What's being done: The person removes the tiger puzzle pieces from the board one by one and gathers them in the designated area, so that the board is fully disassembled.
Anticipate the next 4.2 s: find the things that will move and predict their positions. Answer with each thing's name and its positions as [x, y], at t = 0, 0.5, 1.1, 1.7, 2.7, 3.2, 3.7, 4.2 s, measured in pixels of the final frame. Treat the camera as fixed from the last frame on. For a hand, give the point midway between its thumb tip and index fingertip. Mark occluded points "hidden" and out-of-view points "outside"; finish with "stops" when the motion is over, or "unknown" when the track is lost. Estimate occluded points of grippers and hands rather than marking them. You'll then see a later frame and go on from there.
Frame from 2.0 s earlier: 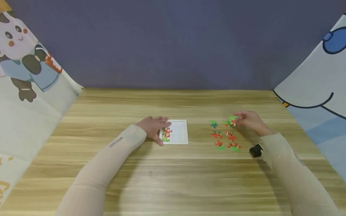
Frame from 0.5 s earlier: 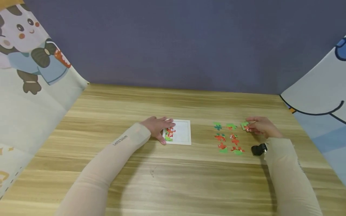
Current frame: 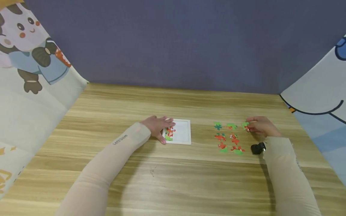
orange and white puzzle piece with green edge: [170, 130] [170, 130] [170, 130] [170, 130] [171, 130] [172, 128] [173, 128] [177, 126]
right hand: [251, 123] [247, 121] [201, 123] [179, 130] [176, 133] [176, 130] [176, 130] [178, 129]

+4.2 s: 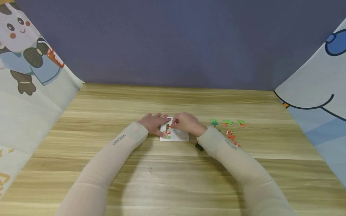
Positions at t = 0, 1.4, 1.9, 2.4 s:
orange and white puzzle piece with green edge: [173, 124] [218, 124] [233, 127] hidden
right hand: [174, 127] [222, 123] [237, 124] unknown

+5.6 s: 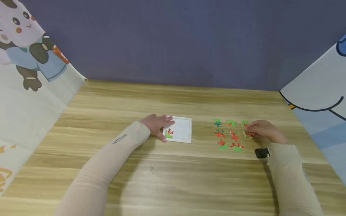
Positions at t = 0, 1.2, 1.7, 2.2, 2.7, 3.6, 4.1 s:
orange and white puzzle piece with green edge: [248, 134] [253, 143] stops
right hand: [248, 130] [208, 130] [192, 130] [181, 132] [175, 136] stops

